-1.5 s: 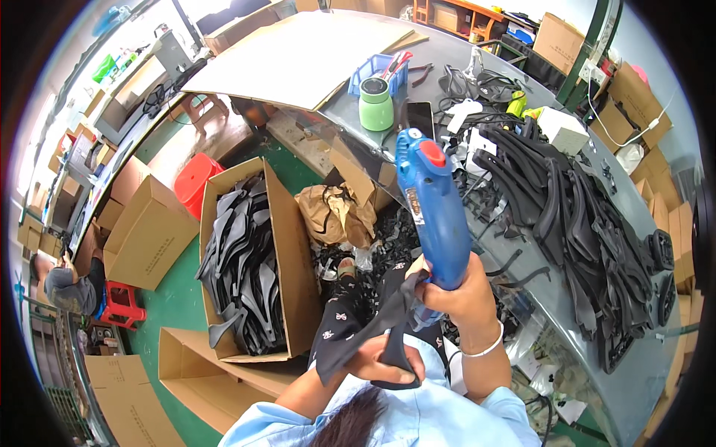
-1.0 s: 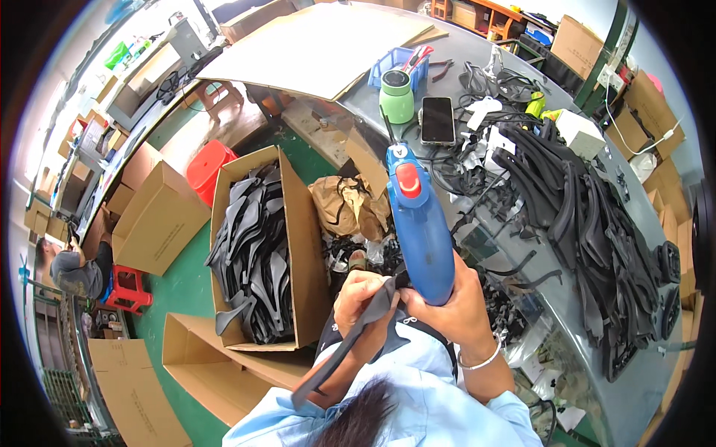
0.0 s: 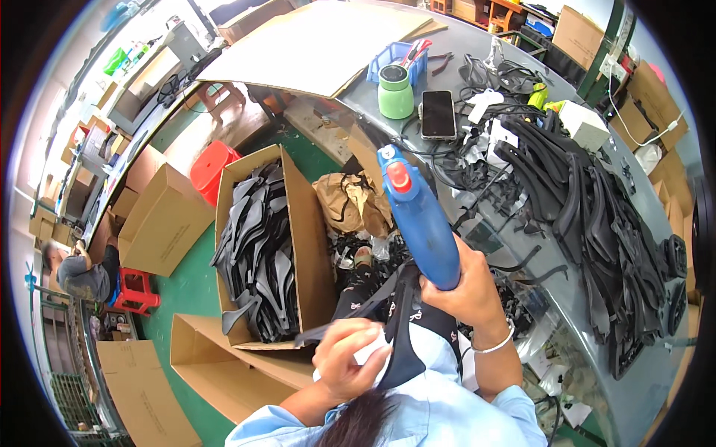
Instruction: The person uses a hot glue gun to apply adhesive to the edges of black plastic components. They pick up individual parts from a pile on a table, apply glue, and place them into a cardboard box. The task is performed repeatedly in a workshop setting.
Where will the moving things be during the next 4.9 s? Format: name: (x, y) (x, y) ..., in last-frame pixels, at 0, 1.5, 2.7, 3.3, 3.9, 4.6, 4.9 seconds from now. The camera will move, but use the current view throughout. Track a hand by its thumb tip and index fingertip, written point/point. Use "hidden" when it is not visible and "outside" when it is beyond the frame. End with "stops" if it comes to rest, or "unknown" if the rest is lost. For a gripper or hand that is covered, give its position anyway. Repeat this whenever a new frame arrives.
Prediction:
blue handheld power tool: (422, 221) (397, 311) (394, 313) (475, 212) (480, 205) (417, 307) (413, 310)
black bicycle saddle: (399, 313) (332, 261) (348, 275) (420, 283) (351, 315) (299, 296) (306, 299)
left hand: (395, 347)/(376, 314) (329, 258)/(330, 251) (356, 275)/(347, 249) (414, 320)/(410, 305) (389, 303)/(412, 274) (331, 271)/(326, 238) (340, 275)/(334, 247)
right hand: (424, 283)/(425, 252) (406, 348)/(426, 329) (396, 352)/(421, 337) (436, 275)/(454, 254) (430, 272)/(443, 252) (419, 352)/(441, 334) (419, 354)/(441, 337)

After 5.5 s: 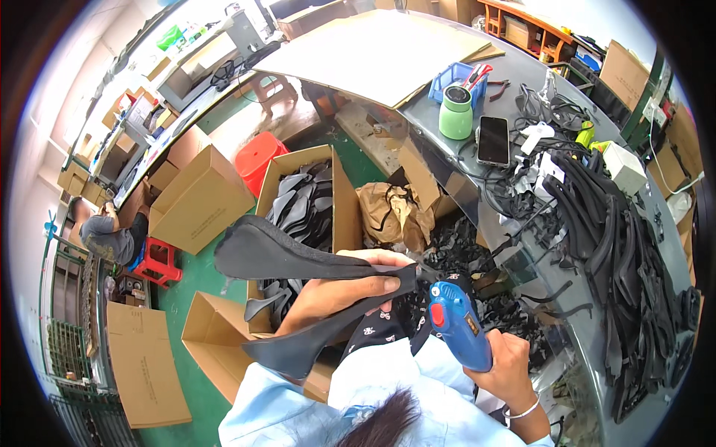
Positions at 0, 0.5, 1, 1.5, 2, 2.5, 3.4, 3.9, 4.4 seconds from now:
blue handheld power tool: (459, 324) (448, 329) (432, 331) (438, 319) (433, 322) (439, 317) (471, 277) (511, 260) (456, 315)
black bicycle saddle: (324, 270) (314, 258) (333, 263) (364, 258) (354, 286) (355, 282) (426, 335) (424, 299) (353, 288)
left hand: (396, 286)/(408, 268) (403, 296)/(417, 279) (410, 306)/(426, 283) (357, 250)/(345, 218) (377, 277)/(361, 246) (388, 280)/(384, 250) (438, 352)/(453, 316) (403, 293)/(423, 273) (360, 293)/(375, 264)
right hand: (464, 361)/(485, 351) (457, 359)/(483, 355) (441, 366)/(467, 357) (441, 358)/(464, 347) (430, 366)/(453, 350) (442, 352)/(466, 346) (447, 332)/(470, 312) (466, 310)/(485, 296) (449, 354)/(475, 347)

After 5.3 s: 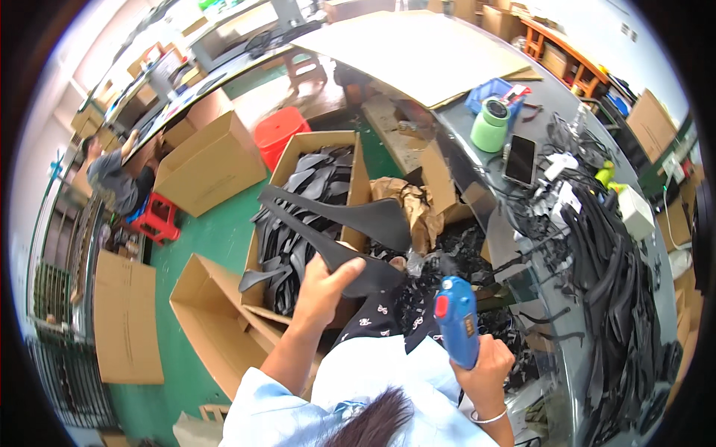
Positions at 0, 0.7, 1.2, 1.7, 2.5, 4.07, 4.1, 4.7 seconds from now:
blue handheld power tool: (458, 321) (462, 327) (478, 336) (513, 355) (574, 311) (436, 335) (436, 334) (550, 288)
black bicycle saddle: (341, 248) (292, 369) hidden hidden hidden hidden hidden hidden
black bicycle saddle: hidden hidden (584, 275) (577, 278) (516, 320) (449, 269) (450, 269) (471, 335)
left hand: (354, 264)/(350, 253) (277, 368)/(282, 366) (397, 250)/(398, 246) (563, 258)/(574, 257) (491, 331)/(493, 318) (387, 337)/(403, 275) (387, 337)/(405, 278) (413, 370)/(428, 351)
right hand: (452, 353)/(474, 349) (450, 360)/(472, 355) (462, 366)/(485, 361) (488, 369)/(505, 377) (535, 331)/(551, 326) (421, 374)/(448, 366) (422, 374)/(449, 365) (495, 327)/(516, 313)

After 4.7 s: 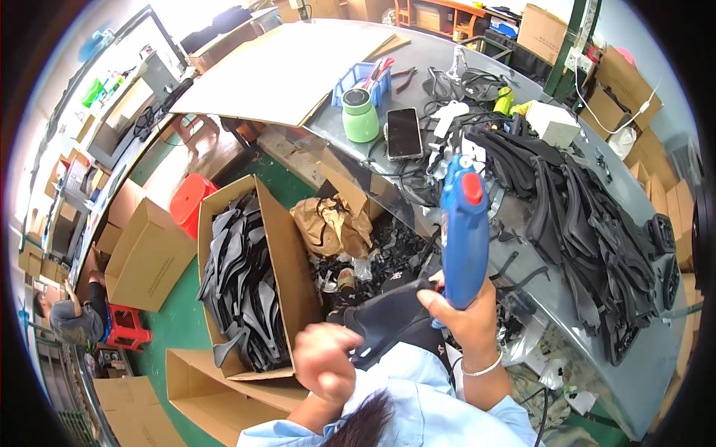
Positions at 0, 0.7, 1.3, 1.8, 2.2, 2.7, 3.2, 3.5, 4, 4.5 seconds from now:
blue handheld power tool: (464, 231) (392, 318) (381, 328) (387, 326) (391, 325) (393, 327) (384, 331) (384, 331) (382, 336) (376, 344)
black bicycle saddle: (389, 317) (258, 327) (257, 335) (247, 339) (233, 326) (240, 341) (245, 349) (239, 335) (242, 264) (295, 305)
left hand: (349, 372)/(360, 347) (272, 323)/(286, 267) (273, 339)/(281, 280) (281, 318)/(303, 276) (279, 305)/(288, 278) (296, 309)/(292, 278) (310, 306)/(299, 281) (315, 308)/(310, 282) (324, 311)/(329, 287) (352, 299)/(352, 281)
right hand: (419, 296)/(440, 273) (393, 363)/(417, 344) (390, 370)/(410, 350) (395, 365)/(418, 349) (405, 357)/(426, 345) (406, 361)/(424, 347) (392, 370)/(415, 355) (392, 368)/(416, 353) (395, 368)/(422, 358) (387, 389)/(410, 370)

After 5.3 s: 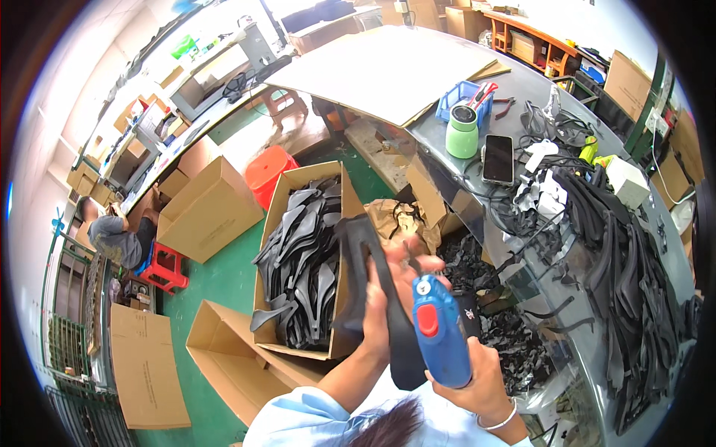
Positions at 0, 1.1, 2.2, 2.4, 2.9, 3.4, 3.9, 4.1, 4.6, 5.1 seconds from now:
blue handheld power tool: (440, 331) (445, 333) (430, 339) (440, 328) (437, 331) (437, 330) (440, 328) (436, 334) (471, 308) (524, 270)
black bicycle saddle: (375, 285) (315, 294) (332, 263) (352, 251) (362, 268) (356, 290) (364, 283) (375, 285) (418, 329) (427, 321)
left hand: (376, 293)/(399, 252) (394, 298)/(403, 277) (407, 307)/(424, 283) (370, 267)/(370, 221) (357, 265)/(346, 234) (378, 283)/(367, 259) (396, 287)/(393, 258) (400, 301)/(408, 270) (421, 348)/(440, 312) (420, 332)/(442, 303)
right hand: (430, 382)/(454, 358) (448, 371)/(470, 358) (439, 373)/(463, 365) (444, 365)/(466, 358) (439, 368)/(461, 358) (429, 373)/(456, 361) (446, 363)/(468, 355) (442, 370)/(464, 361) (448, 354)/(477, 341) (473, 318)/(490, 303)

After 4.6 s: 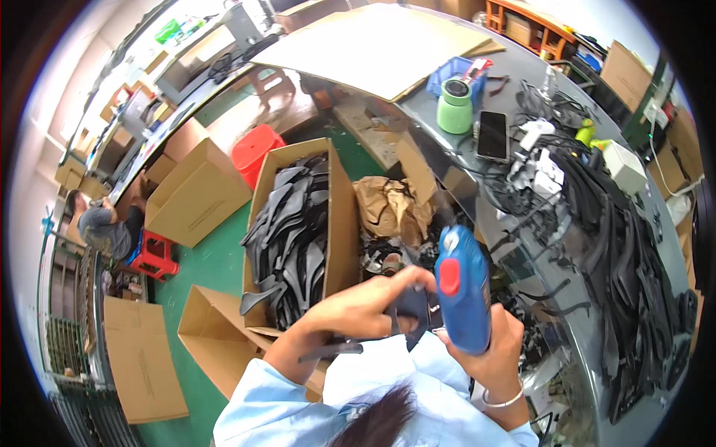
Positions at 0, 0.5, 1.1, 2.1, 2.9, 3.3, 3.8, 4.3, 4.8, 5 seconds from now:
blue handheld power tool: (463, 288) (519, 248) (446, 307) (439, 321) (447, 327) (446, 325) (496, 330) (499, 328) (513, 327) (536, 317)
black bicycle saddle: (408, 311) (417, 302) (341, 273) (324, 245) (271, 383) hidden hidden hidden hidden hidden
black bicycle saddle: hidden hidden hidden hidden hidden hidden (583, 202) (577, 201) (584, 201) (557, 166)
left hand: (411, 331)/(431, 292) (410, 314)/(433, 282) (344, 284)/(360, 253) (372, 278)/(375, 256) (265, 384)/(269, 380) (280, 355)/(277, 354) (543, 219)/(551, 213) (558, 177)/(566, 174) (553, 179)/(563, 170) (521, 194)/(518, 186)
right hand: (440, 336)/(471, 324) (466, 298)/(484, 283) (435, 347)/(467, 342) (448, 350)/(467, 341) (443, 361)/(464, 354) (443, 360)/(467, 350) (476, 358)/(499, 357) (480, 352)/(500, 354) (492, 349)/(509, 351) (512, 337)/(526, 338)

